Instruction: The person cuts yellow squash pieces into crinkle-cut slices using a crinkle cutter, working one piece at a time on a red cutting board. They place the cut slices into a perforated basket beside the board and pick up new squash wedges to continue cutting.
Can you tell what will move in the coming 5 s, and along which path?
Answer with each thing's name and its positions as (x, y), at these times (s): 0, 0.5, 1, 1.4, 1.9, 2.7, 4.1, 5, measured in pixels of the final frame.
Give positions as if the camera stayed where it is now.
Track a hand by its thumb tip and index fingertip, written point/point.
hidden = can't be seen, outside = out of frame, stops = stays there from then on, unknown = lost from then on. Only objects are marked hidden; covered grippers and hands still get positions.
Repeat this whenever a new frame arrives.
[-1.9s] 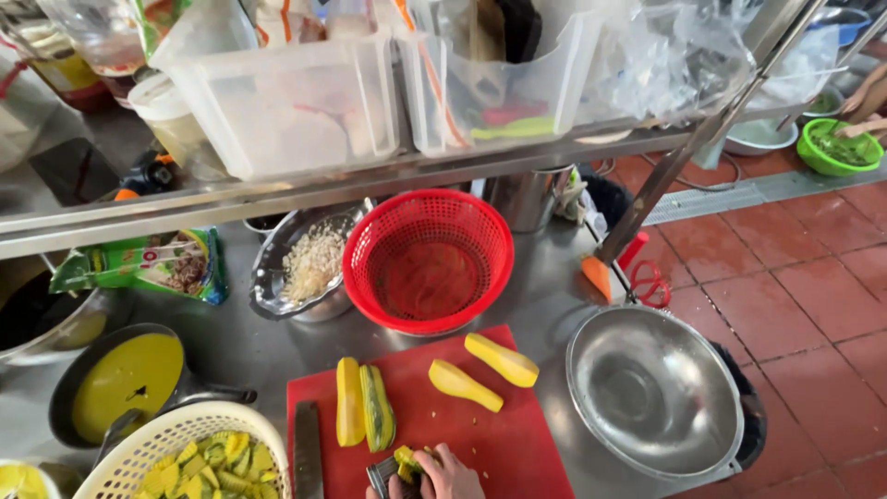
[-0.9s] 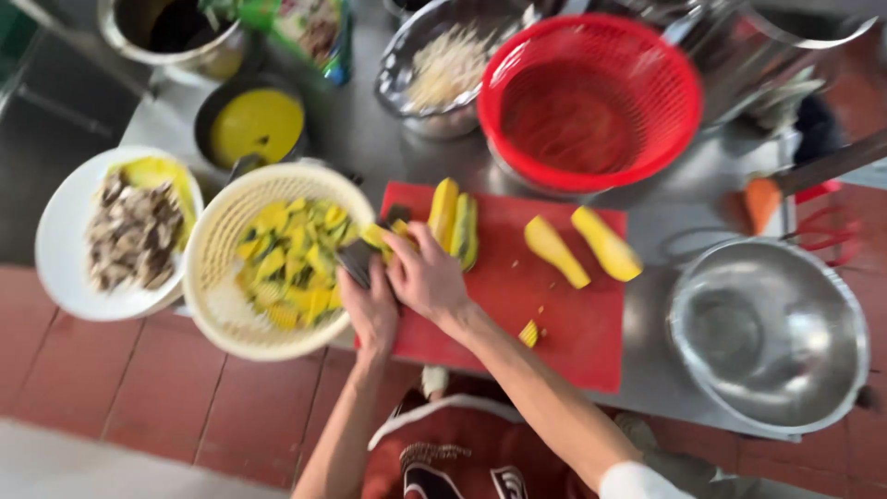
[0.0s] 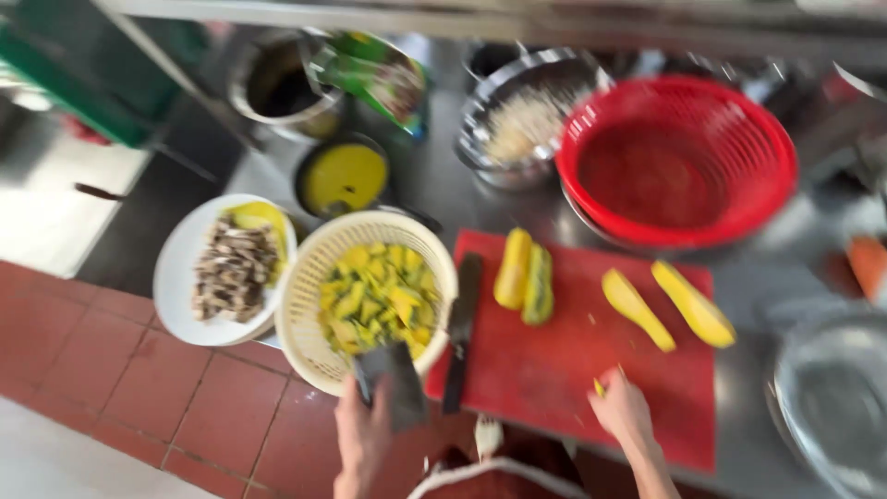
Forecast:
metal crinkle cutter: (391, 383) (448, 390) (440, 400) (502, 347) (484, 352) (522, 327) (575, 298) (578, 304)
yellow squash wedge: (636, 309) (636, 309) (594, 314) (591, 336) (573, 352) (610, 335) (593, 325) (596, 326)
left hand: (385, 380)/(375, 372) (442, 391)/(429, 383) (437, 396)/(424, 383) (501, 341)/(486, 343) (483, 348)/(467, 346) (525, 329)/(507, 318) (577, 309)/(561, 309) (581, 316)/(566, 313)
right hand: (588, 390)/(605, 381) (354, 293)/(368, 267) (584, 342)/(612, 316) (583, 342)/(613, 316) (588, 342)/(574, 319) (591, 352)/(614, 356) (583, 322)/(588, 325) (585, 322)/(586, 333)

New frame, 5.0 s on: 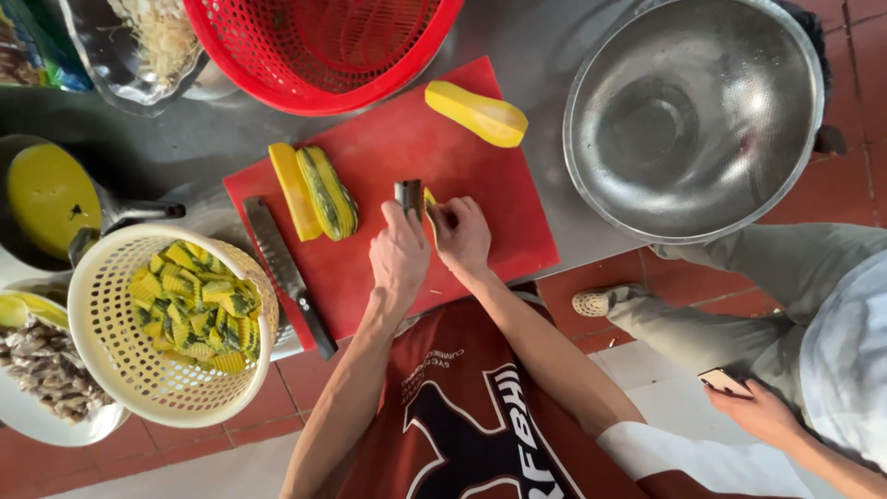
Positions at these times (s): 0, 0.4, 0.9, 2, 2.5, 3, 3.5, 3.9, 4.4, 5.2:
metal crinkle cutter: (409, 200) (420, 201) (421, 212) (428, 219) (416, 213) (438, 233) (426, 226) (424, 230) (431, 232) (430, 235)
yellow squash wedge: (434, 218) (433, 214) (431, 221) (440, 239) (443, 241) (433, 226) (457, 258) (441, 243) (434, 234) (424, 227)
left hand: (417, 211)/(402, 216) (428, 215)/(412, 216) (429, 224)/(414, 228) (430, 232)/(415, 236) (422, 226)/(407, 229) (434, 252)/(423, 248) (426, 245)/(410, 235) (425, 244)/(410, 243) (435, 252)/(421, 251) (433, 249)/(418, 252)
right hand: (431, 208)/(440, 216) (432, 210)/(440, 216) (432, 215)/(441, 222) (441, 228)/(452, 232) (440, 233)/(451, 230) (448, 242)/(457, 242) (453, 251)/(465, 244) (445, 244)/(457, 239) (441, 243)/(452, 243) (440, 245)/(448, 243)

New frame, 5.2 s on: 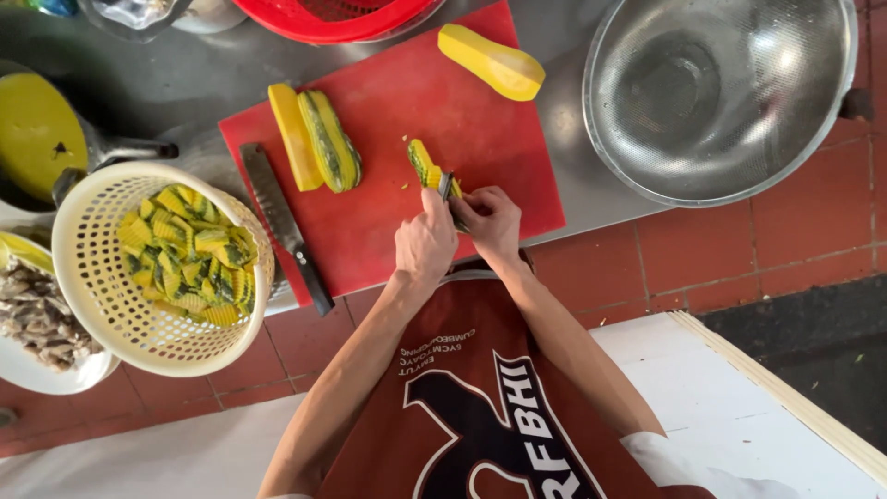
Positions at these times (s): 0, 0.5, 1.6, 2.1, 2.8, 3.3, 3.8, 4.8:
metal crinkle cutter: (446, 189) (445, 199) (451, 193) (451, 200) (453, 200) (450, 205) (448, 207) (456, 210)
left hand: (449, 204)/(433, 206) (445, 213)/(428, 207) (449, 222)/(437, 198) (453, 217)/(437, 218) (456, 216)/(439, 216) (453, 220)/(437, 222) (450, 219)/(434, 220) (462, 223)/(447, 225)
right hand: (456, 200)/(464, 200) (460, 209)/(473, 208) (470, 211)/(474, 210) (460, 213)/(470, 214) (461, 212)/(471, 213) (466, 216)/(474, 216) stops

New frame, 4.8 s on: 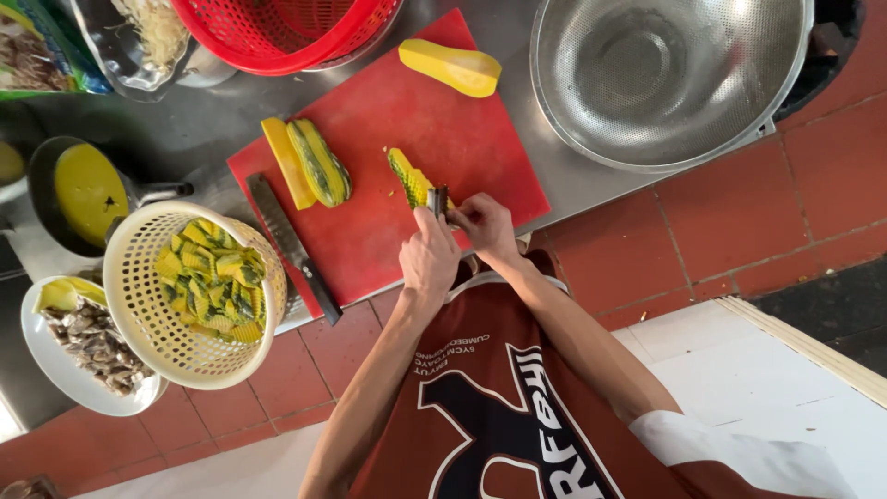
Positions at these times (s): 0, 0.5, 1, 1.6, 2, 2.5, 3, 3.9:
metal crinkle cutter: (438, 204) (433, 202) (440, 198) (441, 205) (431, 210) (335, 237) (356, 235) (359, 260)
yellow squash wedge: (416, 183) (413, 181) (412, 179) (410, 177) (406, 186) (380, 193) (381, 187) (373, 168)
left hand: (446, 216)/(431, 220) (440, 215)/(424, 219) (445, 213)/(430, 217) (444, 230)/(425, 212) (433, 223)/(419, 225) (328, 230)/(318, 239) (344, 229)/(339, 239) (346, 258)/(348, 263)
right hand: (451, 212)/(461, 213) (453, 214)/(459, 213) (456, 219)/(461, 213) (460, 218)/(463, 215) (456, 232)/(458, 222) (371, 230)/(391, 171) (384, 207)/(390, 178) (358, 162)/(359, 153)

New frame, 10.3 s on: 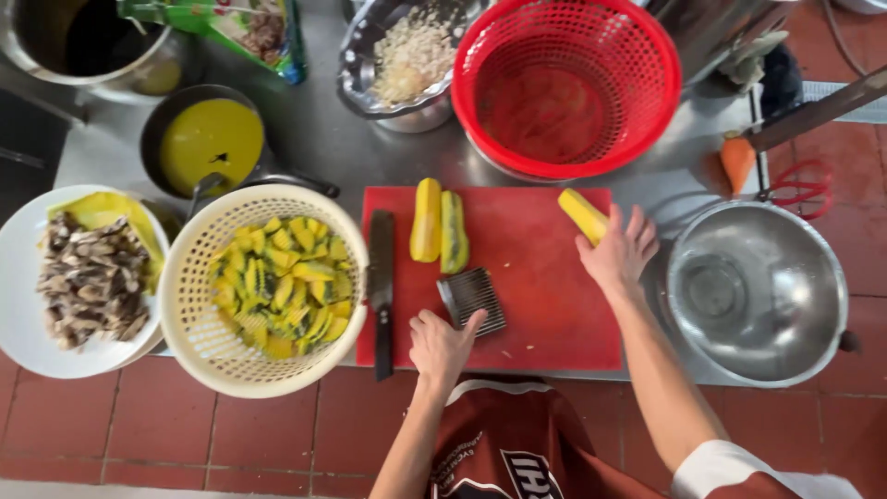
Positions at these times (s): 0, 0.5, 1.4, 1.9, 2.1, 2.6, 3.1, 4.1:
metal crinkle cutter: (471, 301) (481, 306) (528, 272) (527, 273) (521, 272) (528, 275) (533, 277) (538, 290)
yellow squash wedge: (585, 218) (565, 285) (561, 290) (570, 289) (565, 288) (564, 288) (570, 291) (571, 301)
left hand: (483, 316)/(434, 322) (491, 323)/(462, 314) (532, 292)/(518, 285) (526, 296)/(516, 285) (523, 289)/(511, 285) (528, 293)/(517, 287) (534, 296)/(522, 293) (540, 305)/(527, 302)
right hand: (576, 238)/(609, 207) (553, 306)/(563, 291) (532, 286)/(546, 294) (540, 288)/(544, 287) (540, 288)/(541, 289) (538, 286)/(539, 290) (540, 286)/(541, 290) (543, 297)/(546, 301)

